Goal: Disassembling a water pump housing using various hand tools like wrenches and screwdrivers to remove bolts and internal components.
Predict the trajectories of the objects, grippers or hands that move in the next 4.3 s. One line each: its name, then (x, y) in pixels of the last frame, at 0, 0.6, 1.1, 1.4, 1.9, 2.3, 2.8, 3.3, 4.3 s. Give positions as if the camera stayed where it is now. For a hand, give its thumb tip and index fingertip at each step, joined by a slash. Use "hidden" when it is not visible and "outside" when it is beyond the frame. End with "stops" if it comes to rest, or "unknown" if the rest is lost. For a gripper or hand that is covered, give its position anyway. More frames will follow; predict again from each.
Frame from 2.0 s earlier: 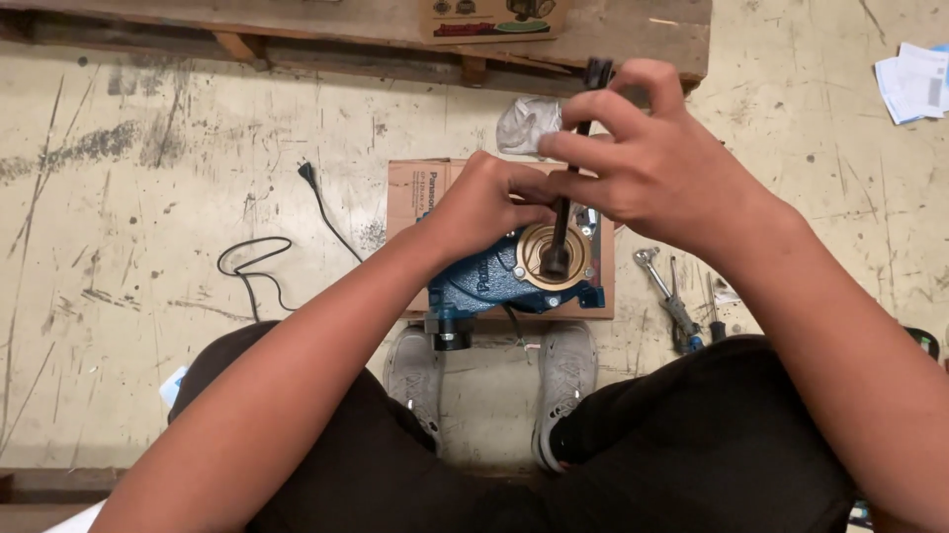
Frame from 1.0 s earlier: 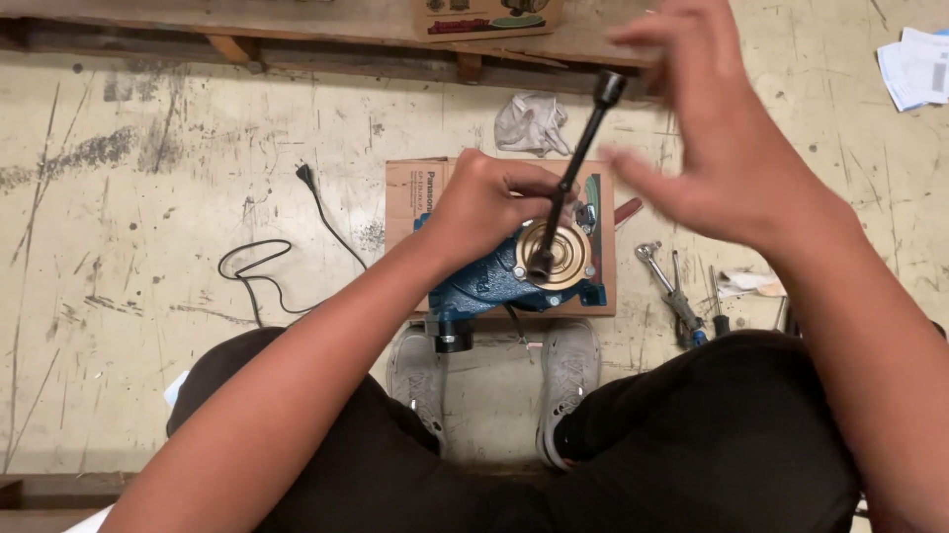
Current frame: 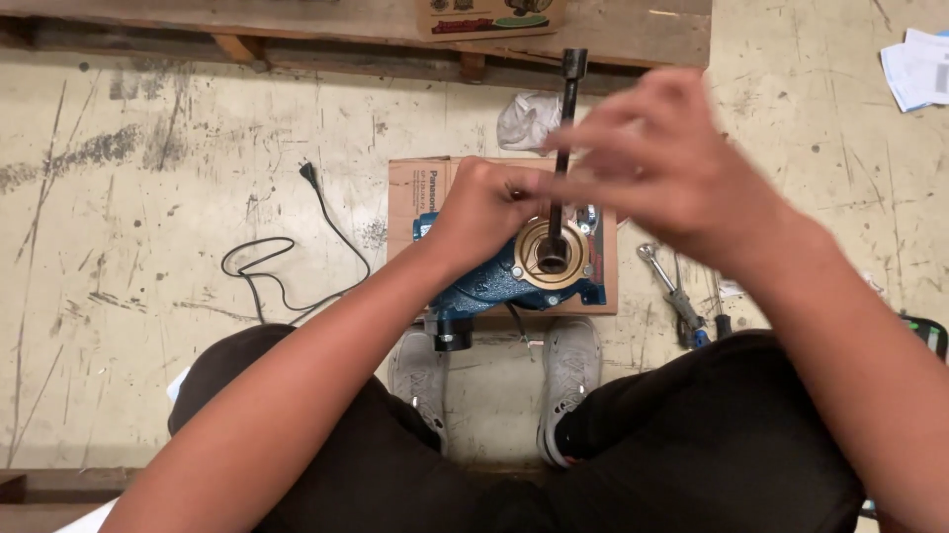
black Y-shaped socket wrench: (562, 170) (445, 82) (448, 182) (458, 164) (478, 148) (569, 183) (601, 197) (579, 190) (610, 202)
left hand: (554, 207)/(571, 189) (477, 114)/(490, 129) (480, 199)/(448, 209) (484, 183)/(455, 200) (481, 153)/(477, 181) (574, 202)/(584, 180) (595, 215)/(610, 206) (579, 232)/(583, 212) (566, 234)/(566, 225)
right hand: (563, 167)/(545, 172) (543, 215)/(540, 208) (540, 219)/(558, 205) (551, 231)/(561, 213) (561, 230)/(583, 228) (661, 85)/(617, 93) (621, 262)/(629, 230) (675, 220)/(647, 188) (608, 235)/(583, 240)

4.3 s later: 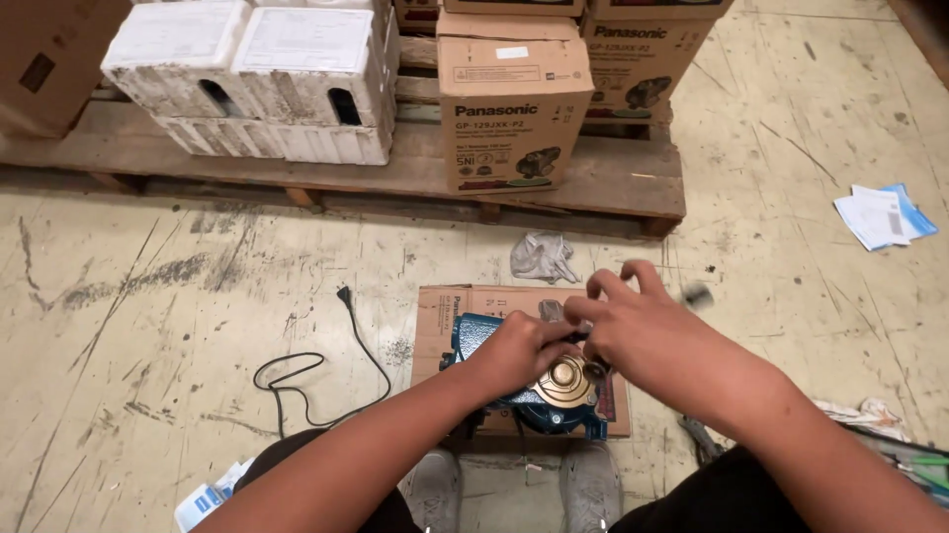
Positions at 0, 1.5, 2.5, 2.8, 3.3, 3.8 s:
black Y-shaped socket wrench: (608, 329) (552, 294) (581, 314) (574, 320) (582, 297) (582, 305)
left hand: (574, 355)/(573, 346) (541, 346)/(529, 353) (601, 344)/(585, 320) (596, 345)/(573, 341) (586, 338)/(565, 329) (587, 313)/(590, 307)
right hand: (606, 356)/(586, 360) (576, 359)/(601, 356) (578, 330)/(579, 311) (580, 350)/(577, 324) (588, 350)/(573, 318) (591, 319)/(576, 265)

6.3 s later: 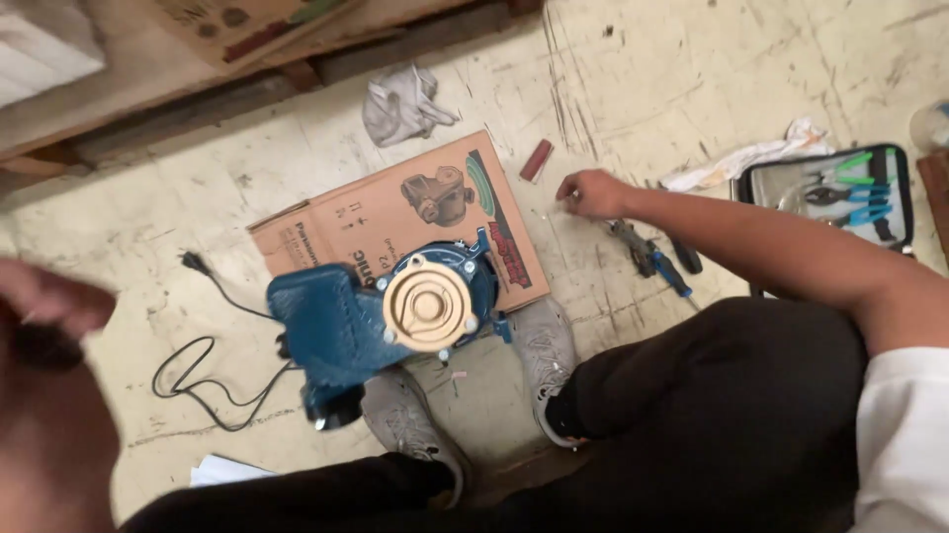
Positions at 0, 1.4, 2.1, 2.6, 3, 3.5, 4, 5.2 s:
black Y-shaped socket wrench: (45, 343) outside outside outside (218, 366) (244, 359) (238, 358) (505, 361)
blue water pump with brass cover: (385, 323) (385, 323) (385, 323) (385, 323) (385, 323) (384, 344) (396, 326) (396, 359)
Panasonic cardboard box: (400, 249) (400, 249) (400, 249) (400, 249) (400, 257) (403, 260) (405, 270) (399, 268)
left hand: outside outside outside outside/(193, 522) (252, 347)/(246, 361) (272, 337)/(273, 340) (246, 342)/(269, 349) (449, 385)/(396, 279)
right hand: (564, 209)/(561, 198) outside (513, 451)/(518, 466) (476, 462)/(475, 463) (541, 306)/(547, 308) (504, 214)/(513, 182) (519, 226)/(522, 207) (480, 300)/(498, 351)

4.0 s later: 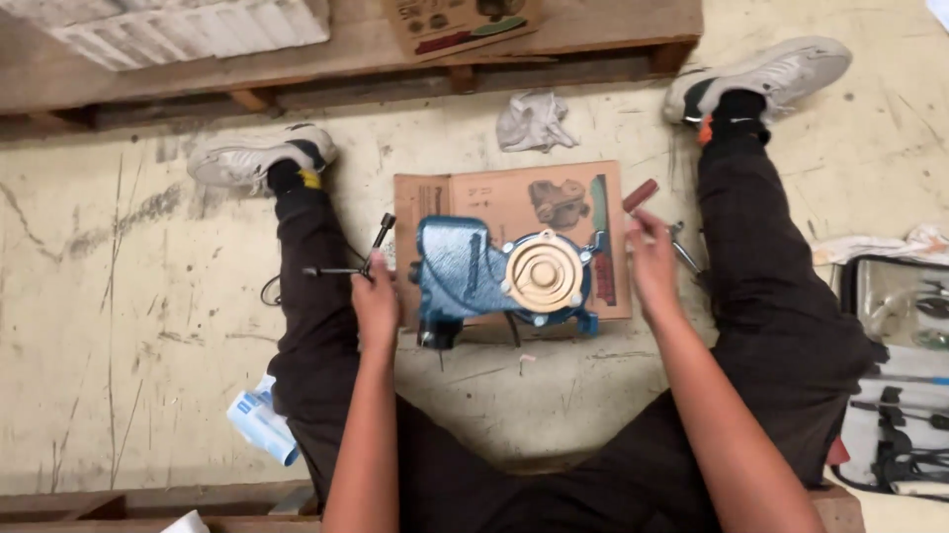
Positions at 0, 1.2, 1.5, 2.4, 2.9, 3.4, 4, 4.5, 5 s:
black Y-shaped socket wrench: (363, 269) (645, 256) (626, 257) (614, 306) (596, 259) (621, 283) (618, 277) (615, 265) (580, 278)
left hand: (376, 257)/(384, 274) (543, 327)/(544, 210) (541, 321)/(537, 212) (564, 344)/(543, 224) (551, 252)/(545, 221) (560, 267)/(549, 236) (586, 285)/(604, 247) (604, 287)/(601, 265) (573, 235)/(598, 202)
right hand: (632, 226)/(637, 213) (644, 199)/(639, 251) (627, 212)/(624, 258) (595, 235)/(597, 283) (631, 236)/(581, 273) (610, 276)/(601, 284) (613, 272)/(591, 297) (583, 272)/(595, 271) (569, 308)/(572, 271)

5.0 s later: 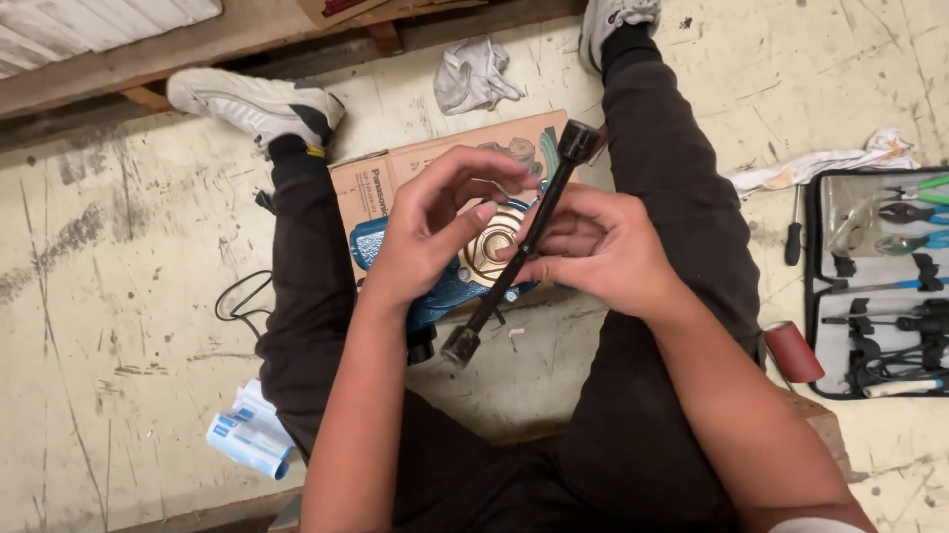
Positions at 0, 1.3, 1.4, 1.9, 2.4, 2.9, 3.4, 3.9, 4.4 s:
black Y-shaped socket wrench: (523, 250) (550, 266) (554, 265) (542, 275) (558, 273) (531, 273) (546, 266) (544, 277) (555, 244)
left hand: (503, 206)/(525, 163) (556, 275)/(556, 262) (560, 283)/(557, 259) (561, 270)/(568, 255) (563, 288)/(576, 263) (571, 292)/(546, 265) (577, 278)/(544, 261) (573, 296)/(568, 263) (565, 257)/(524, 218)
right hand: (517, 285)/(513, 244) (533, 268)/(545, 255) (545, 241)/(561, 261) (532, 272)/(541, 254) (592, 278)/(541, 274) (545, 264)/(538, 268) (543, 272)/(557, 253) (562, 255)/(571, 288) (550, 258)/(552, 233)

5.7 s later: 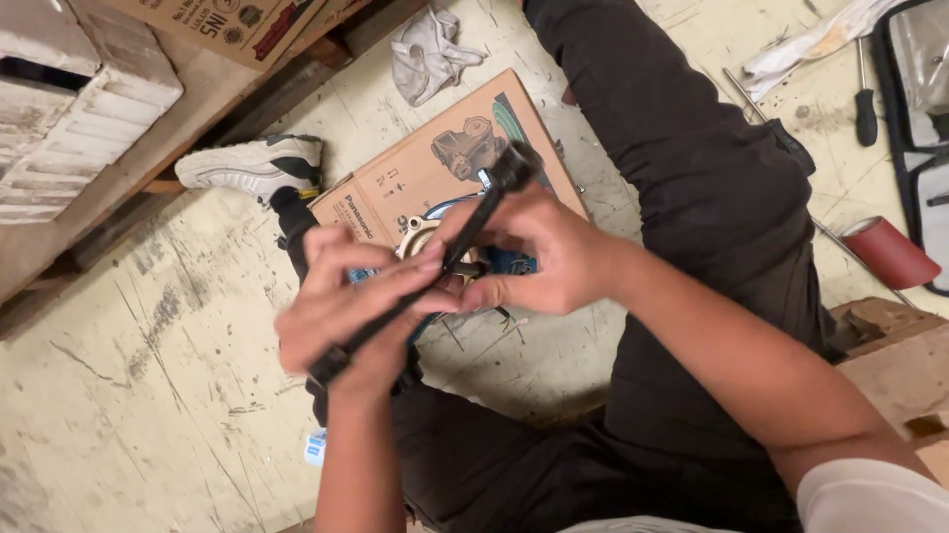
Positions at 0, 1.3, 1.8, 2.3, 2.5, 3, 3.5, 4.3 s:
black Y-shaped socket wrench: (442, 266) (770, 58) (834, 19) (825, 30) (821, 34) (844, 37) (833, 50) (821, 100)
left hand: (462, 294)/(427, 263) (499, 269)/(465, 272) (498, 257)/(459, 307) (480, 280)/(474, 265) (454, 276)/(465, 260) (482, 289)/(489, 267) (487, 269)/(480, 249) (616, 193)/(621, 199)
right hand: (456, 298)/(433, 257) (734, 85)/(744, 58) (802, 55)/(800, 19) (802, 57)/(804, 25) (803, 55)/(813, 26) (824, 58)/(855, 34) (837, 66)/(870, 71) (915, 43)/(923, 58)

